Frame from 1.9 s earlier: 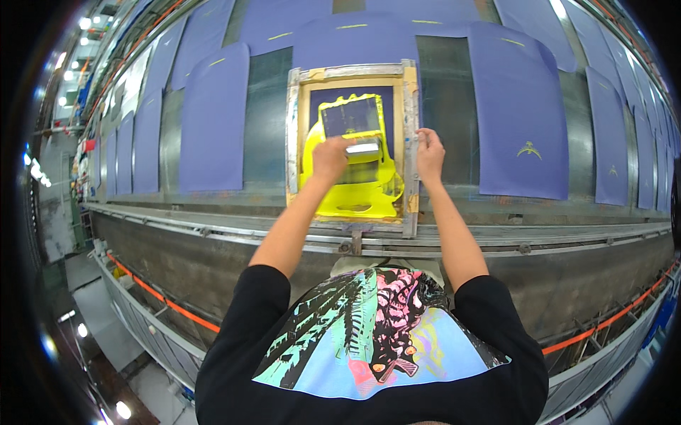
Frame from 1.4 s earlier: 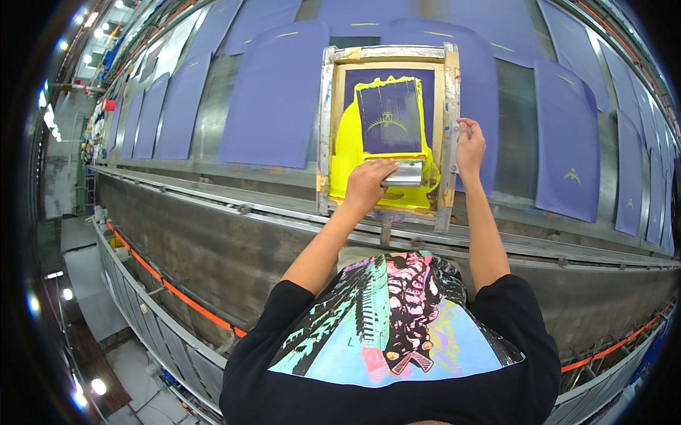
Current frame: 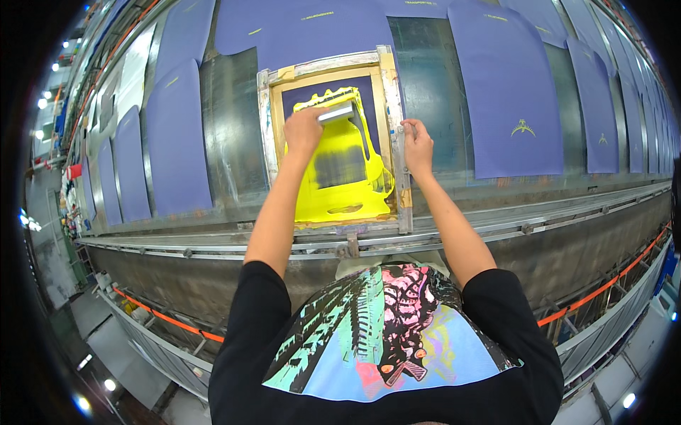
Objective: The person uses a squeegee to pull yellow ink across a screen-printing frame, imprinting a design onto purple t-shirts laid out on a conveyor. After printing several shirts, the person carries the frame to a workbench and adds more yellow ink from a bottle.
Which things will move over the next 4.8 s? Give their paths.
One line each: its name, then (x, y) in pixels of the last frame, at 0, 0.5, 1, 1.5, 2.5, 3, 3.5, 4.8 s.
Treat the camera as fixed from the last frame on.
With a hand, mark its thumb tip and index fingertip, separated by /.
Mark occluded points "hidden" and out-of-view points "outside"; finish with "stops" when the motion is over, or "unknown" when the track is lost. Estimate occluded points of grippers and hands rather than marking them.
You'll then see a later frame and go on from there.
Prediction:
wooden screen-printing frame with yellow ink: (334, 143) (339, 157) (341, 147) (338, 165) (502, 130) (510, 153) (512, 159) (433, 201)
metal-handled squeegee: (332, 113) (329, 114) (347, 156) (352, 199) (476, 172) (509, 181) (517, 159) (445, 245)
left hand: (317, 128)/(327, 115) (320, 128)/(326, 114) (330, 160)/(343, 151) (341, 212)/(350, 196) (465, 192)/(473, 174) (499, 192)/(510, 182) (508, 165)/(515, 157) (431, 259)/(445, 242)
right hand: (409, 129)/(407, 129) (415, 135)/(413, 135) (415, 121)/(413, 121) (403, 143)/(402, 142) (532, 123)/(527, 120) (551, 145)/(546, 144) (555, 151)/(550, 150) (507, 184)/(502, 181)

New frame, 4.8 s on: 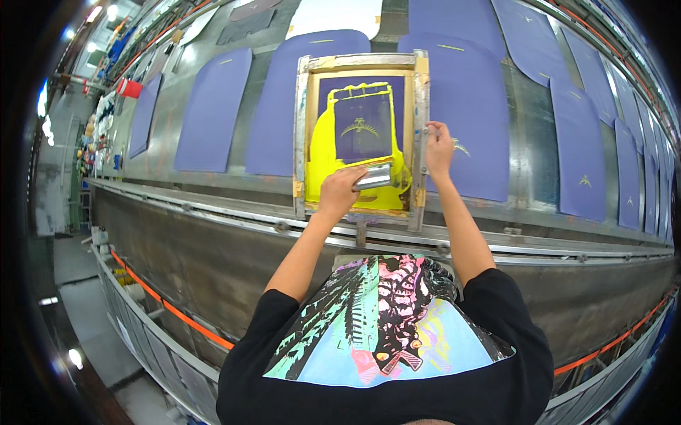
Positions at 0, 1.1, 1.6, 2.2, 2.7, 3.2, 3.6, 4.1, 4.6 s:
wooden screen-printing frame with yellow ink: (361, 138) (311, 119) (314, 116) (319, 116) (295, 113) (280, 104) (282, 107) (287, 102) (278, 103)
metal-handled squeegee: (368, 176) (314, 85) (314, 98) (318, 135) (303, 143) (274, 141) (282, 122) (287, 120) (284, 67)
left hand: (355, 189)/(367, 172) (300, 91)/(309, 85) (300, 106)/(307, 99) (307, 140)/(318, 131) (291, 155)/(301, 141) (263, 154)/(272, 138) (271, 125)/(279, 117) (274, 124)/(285, 115) (272, 74)/(280, 65)
right hand: (432, 128)/(430, 128) (371, 103)/(371, 105) (374, 101)/(375, 103) (380, 97)/(379, 97) (357, 94)/(358, 94) (334, 91)/(333, 91) (339, 92)/(339, 93) (347, 90)/(348, 91) (336, 89)/(338, 90)

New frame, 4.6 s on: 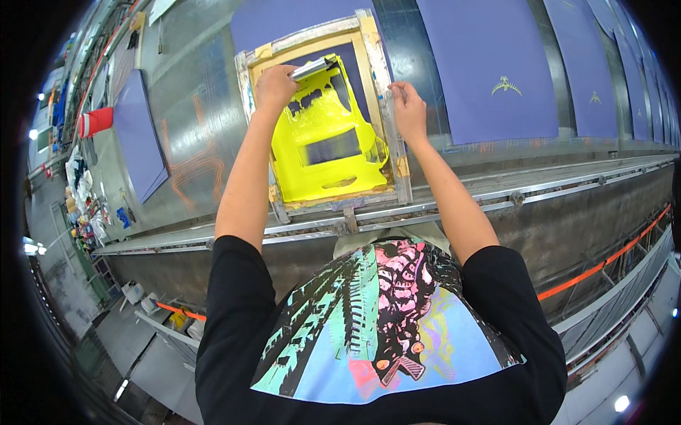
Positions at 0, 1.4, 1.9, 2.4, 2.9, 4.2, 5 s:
wooden screen-printing frame with yellow ink: (321, 119) (338, 127) (323, 122) (191, 231) (145, 322) (104, 320) (84, 264)
metal-handled squeegee: (308, 69) (347, 178) (285, 162) (194, 305) (162, 338) (119, 339) (94, 283)
left hand: (295, 82)/(300, 68) (336, 193)/(347, 176) (269, 169)/(277, 166) (183, 314)/(183, 309) (156, 344)/(161, 337) (117, 344)/(120, 341) (92, 286)/(94, 286)
right hand: (395, 88)/(394, 88) (409, 96)/(406, 93) (415, 86)/(408, 84) (190, 201)/(187, 199) (132, 317)/(133, 313) (94, 303)/(97, 305) (77, 249)/(79, 250)

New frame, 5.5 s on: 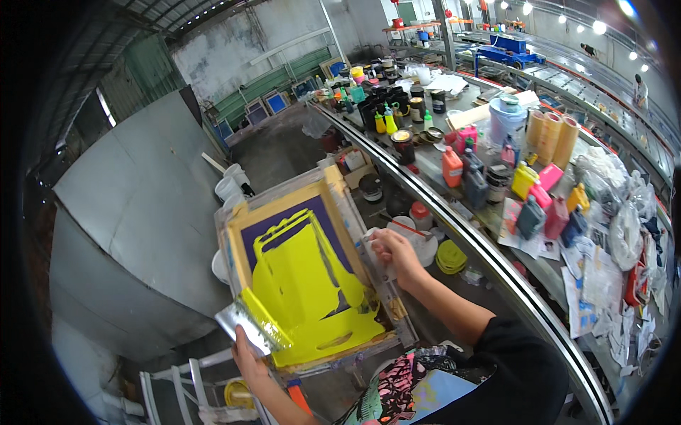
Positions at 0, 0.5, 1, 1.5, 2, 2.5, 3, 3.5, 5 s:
wooden screen-printing frame with yellow ink: (306, 276) (239, 183) (251, 128) (243, 119) (244, 101) (260, 84) (268, 75) (292, 62) (334, 55)
metal-handled squeegee: (253, 324) (209, 219) (225, 153) (221, 138) (225, 115) (245, 91) (256, 79) (291, 65) (340, 57)
left hand: (235, 329)/(239, 327) (213, 225)/(201, 227) (218, 150)/(220, 157) (216, 134)/(218, 140) (221, 112)/(222, 116) (245, 92)/(242, 93) (254, 78)/(254, 80) (289, 64)/(291, 66) (340, 55)/(341, 58)
right hand: (377, 230)/(371, 239) (257, 151)/(254, 157) (269, 108)/(267, 112) (253, 99)/(251, 102) (253, 87)/(252, 90) (268, 75)/(267, 77) (275, 69)/(275, 70) (300, 64)/(301, 65) (332, 61)/(333, 62)

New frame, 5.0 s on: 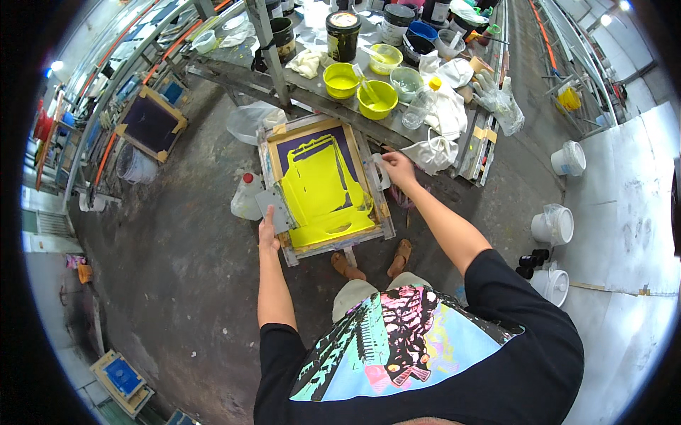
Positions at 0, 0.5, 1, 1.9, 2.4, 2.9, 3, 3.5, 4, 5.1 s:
wooden screen-printing frame with yellow ink: (322, 187) (320, 186) (306, 194) stops
metal-handled squeegee: (278, 207) (274, 204) (296, 151) (303, 213) (305, 214) (304, 213) (295, 212) (273, 202) (316, 204) (307, 234)
clear plastic bottle with yellow cap: (420, 105) (416, 111) (455, 186) (432, 202) (393, 217) (383, 210) (391, 203) (380, 189) (380, 213) (399, 209)
left hand: (270, 206)/(277, 206) (267, 205)/(266, 206) (288, 163)/(285, 160) (311, 224)/(305, 228) (315, 222)/(310, 225) (312, 223)/(306, 229) (303, 220)/(298, 227) (282, 208)/(276, 212) (323, 211)/(318, 218) (305, 249)/(300, 237)
right hand: (379, 163)/(383, 159) (408, 107)/(428, 100) (452, 191)/(466, 177) (426, 215)/(437, 184) (400, 232)/(396, 206) (385, 224)/(379, 205) (385, 219)/(380, 205) (372, 203)/(368, 189) (383, 228)/(385, 201) (396, 225)/(401, 197)

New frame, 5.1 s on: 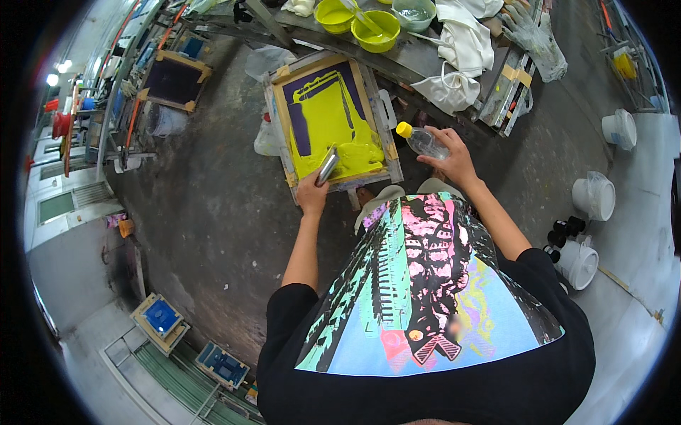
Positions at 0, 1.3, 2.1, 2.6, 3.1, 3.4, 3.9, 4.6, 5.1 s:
metal-handled squeegee: (328, 165) (312, 142) (295, 149) (350, 150) (310, 149) (346, 136) (299, 149) (308, 154) (348, 149)
clear plastic bottle with yellow cap: (425, 141) (440, 134) (435, 129) (426, 130) (449, 134) (430, 140) (395, 151) (393, 152) (418, 140)
left hand: (325, 180)/(321, 168) (322, 155)/(316, 159) (306, 158)/(301, 159) (341, 170)/(344, 155) (318, 163)/(312, 163) (353, 146)/(348, 149) (308, 158)/(303, 162) (317, 161)/(311, 163) (351, 152)/(347, 156)
right hand: (421, 159)/(428, 128) (435, 152)/(446, 121) (430, 147)/(439, 115) (423, 150)/(432, 118) (442, 151)/(453, 122) (425, 159)/(432, 127) (399, 163)/(392, 141) (399, 162)/(388, 142) (418, 158)/(421, 125)

